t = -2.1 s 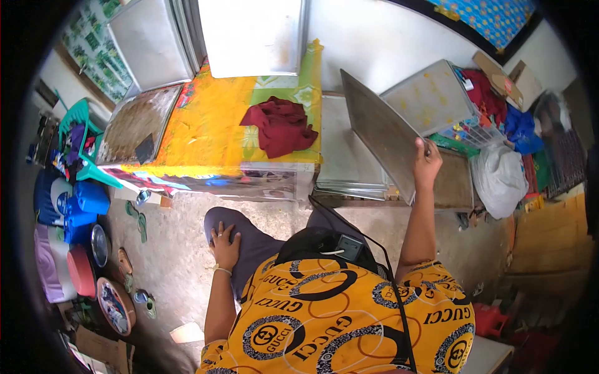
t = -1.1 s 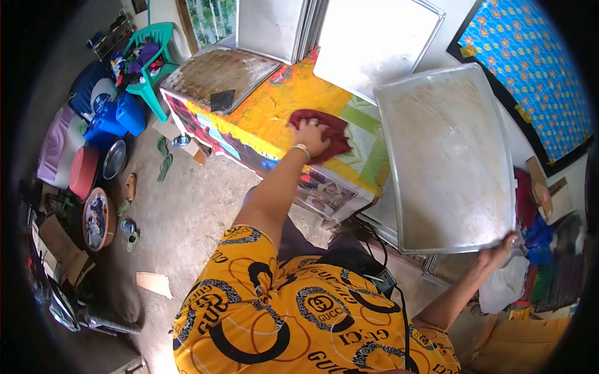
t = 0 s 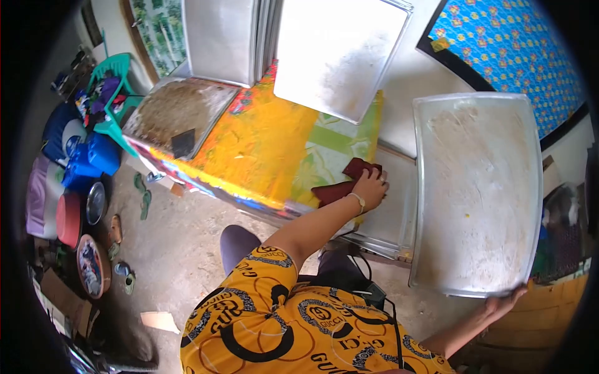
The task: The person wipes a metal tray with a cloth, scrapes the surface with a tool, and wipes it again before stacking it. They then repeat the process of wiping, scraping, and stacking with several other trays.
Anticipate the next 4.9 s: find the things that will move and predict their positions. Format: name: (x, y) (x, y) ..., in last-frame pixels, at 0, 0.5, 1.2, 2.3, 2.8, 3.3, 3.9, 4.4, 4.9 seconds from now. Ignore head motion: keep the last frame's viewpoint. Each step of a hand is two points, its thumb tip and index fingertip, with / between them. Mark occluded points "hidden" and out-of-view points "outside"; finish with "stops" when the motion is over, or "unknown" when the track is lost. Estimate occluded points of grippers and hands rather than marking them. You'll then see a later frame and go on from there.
stained metal baking tray: (479, 192) (465, 186) (436, 171) (425, 181) (466, 208) (464, 216) (430, 176) (315, 160) (302, 165)
dark red cloth: (349, 182) (336, 148) (261, 123) (176, 221) (238, 145) (355, 172) (284, 244) (219, 291) (213, 290)
left hand: (380, 195)/(384, 182) (344, 138)/(341, 122) (253, 103)/(243, 96) (156, 211)/(152, 211) (262, 142)/(239, 126) (369, 187)/(367, 168) (282, 262)/(281, 247) (219, 302)/(209, 299) (208, 292)/(201, 292)
right hand: (527, 288)/(521, 273) (526, 270)/(517, 259) (515, 245)/(505, 240) (503, 243)/(492, 235) (512, 284)/(506, 272) (508, 286)/(502, 277) (506, 235)/(496, 224) (411, 149)/(395, 148) (411, 156)/(406, 157)

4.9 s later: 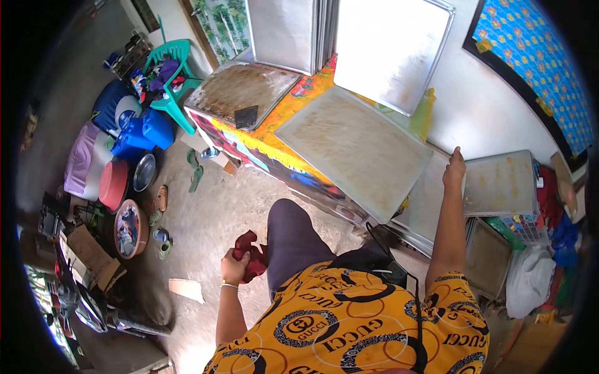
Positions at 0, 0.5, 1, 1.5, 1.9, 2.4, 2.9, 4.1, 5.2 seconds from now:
dark red cloth: (251, 256) (334, 218) (338, 218) (280, 242) (285, 224) stops
dark flat scraper: (246, 117) (246, 117) (246, 117) (246, 117) (246, 117) (246, 117) (246, 117) (443, 198) (388, 213)
left hand: (247, 253)/(240, 253) (325, 208)/(329, 208) (343, 207)/(341, 195) (293, 256)/(283, 225) (285, 224)/(273, 194) (236, 123)/(237, 130) (240, 125)/(240, 129) (344, 194)/(345, 175) (350, 193)/(353, 184)
right hand: (458, 149)/(453, 151) (389, 240)/(419, 190) (377, 244)/(393, 199) (373, 225)/(378, 195) (399, 217)/(406, 195) (406, 314)/(414, 299) (417, 279)/(429, 270) (453, 204)/(453, 198) (398, 223)/(392, 207)

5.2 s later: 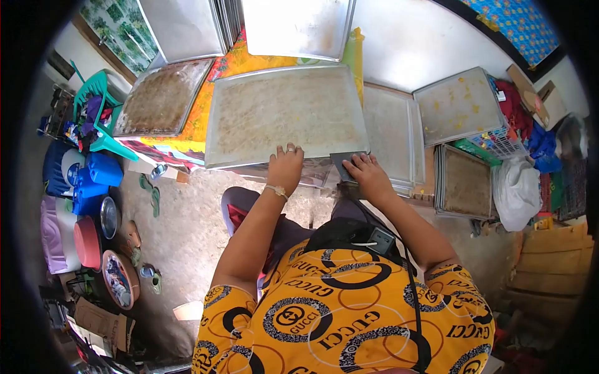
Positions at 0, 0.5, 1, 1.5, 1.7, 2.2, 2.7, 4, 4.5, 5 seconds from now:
stained metal baking tray: (285, 112) (287, 114) (285, 115) (286, 115) (286, 115) (286, 114) (286, 114) (285, 130) stops
dark flat scraper: (347, 165) (348, 167) (346, 156) (347, 156) (338, 114) (339, 131) (341, 152) (336, 165) (334, 155) (333, 135)
left hand: (296, 160)/(296, 149) (295, 161)/(296, 148) (296, 161)/(296, 148) (296, 162)/(296, 149) (296, 161)/(296, 148) (295, 161)/(296, 149) (295, 162)/(295, 149) (284, 182)/(288, 170) (289, 183)/(291, 168) (291, 182)/(292, 169)
right hand: (358, 175)/(346, 160) (355, 172)/(345, 158) (354, 161)/(343, 148) (353, 156)/(343, 144) (345, 119)/(335, 110) (344, 130)/(334, 122) (345, 151)/(335, 140) (344, 171)/(330, 155) (332, 152)/(320, 139) (327, 135)/(316, 124)

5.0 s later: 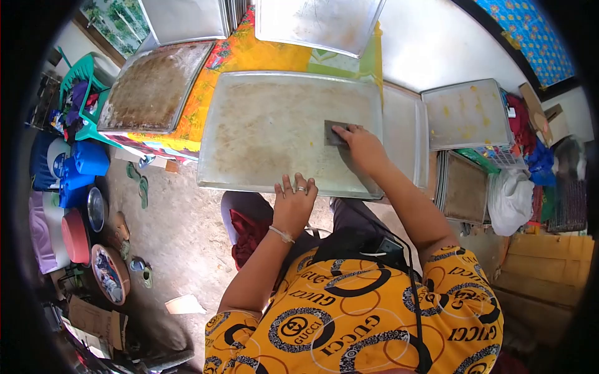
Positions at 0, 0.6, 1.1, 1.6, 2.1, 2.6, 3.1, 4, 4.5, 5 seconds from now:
dark flat scraper: (341, 134) (341, 124) (334, 134) (341, 114) (350, 107) (352, 197) (336, 180) (323, 160) (320, 162) (336, 164)
left hand: (307, 195)/(308, 180) (307, 195)/(308, 180) (305, 196)/(308, 179) (305, 196)/(308, 180) (300, 196)/(307, 178) (285, 188)/(290, 167) (294, 190)/(295, 169) (294, 190)/(294, 169) (293, 189)/(294, 169) (265, 191)/(269, 168)
right hand: (349, 146)/(337, 131) (348, 139)/(335, 126) (343, 137)/(331, 124) (343, 123)/(333, 114) (358, 111)/(348, 101) (365, 205)/(351, 190) (347, 185)/(332, 170) (328, 161)/(321, 150) (326, 159)/(319, 149) (350, 168)/(335, 155)

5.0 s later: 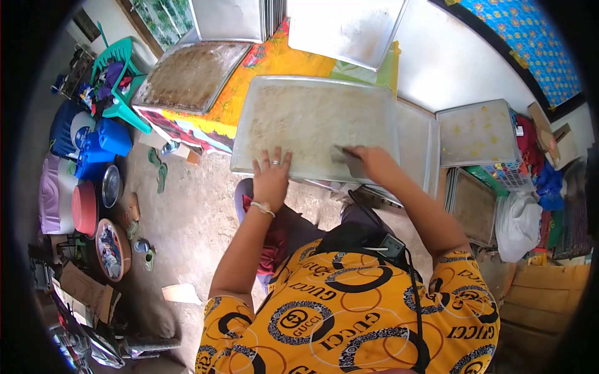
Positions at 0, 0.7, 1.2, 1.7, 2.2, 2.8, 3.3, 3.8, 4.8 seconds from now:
dark flat scraper: (348, 154) (346, 182) (333, 183) (321, 169) (318, 148) (321, 111) (319, 123) (322, 121) (343, 178)
left hand: (282, 172)/(289, 152) (288, 174)/(291, 156) (288, 173)/(291, 156) (288, 173)/(290, 156) (289, 174)/(291, 156) (287, 174)/(291, 156) (287, 173)/(290, 155) (286, 174)/(290, 156) (233, 190)/(234, 189)
right hand: (360, 159)/(347, 147) (360, 192)/(346, 179) (346, 190)/(332, 177) (331, 174)/(317, 162) (327, 154)/(316, 142) (323, 119)/(320, 115) (325, 120)/(326, 122) (324, 120)/(325, 119) (360, 188)/(341, 173)

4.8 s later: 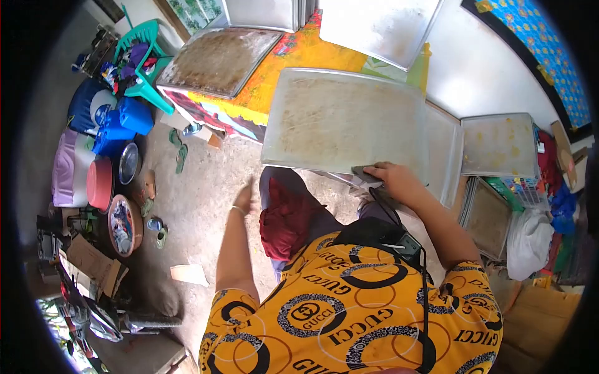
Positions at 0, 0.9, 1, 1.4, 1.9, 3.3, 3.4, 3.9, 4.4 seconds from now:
stained metal baking tray: (346, 122) (367, 122) (369, 122) (370, 123) (367, 121) (365, 122) (365, 122) (363, 119) (357, 120)
dark flat scraper: (368, 174) (358, 181) (360, 178) (356, 171) (345, 150) (343, 144) (345, 158) (368, 179) (345, 179)
left hand: (255, 176)/(255, 175) (298, 168)/(309, 169) (298, 167)/(308, 168) (299, 168)/(306, 171) (299, 170)/(306, 174) (298, 170)/(306, 174) (298, 170)/(305, 173) (300, 169)/(309, 168) (301, 172)/(310, 173)
right hand: (384, 186)/(367, 170) (373, 190)/(356, 177) (373, 185)/(358, 172) (369, 175)/(356, 162) (355, 150)/(344, 138) (356, 152)/(342, 137) (361, 167)/(347, 151) (385, 187)/(370, 174) (361, 187)/(346, 176)

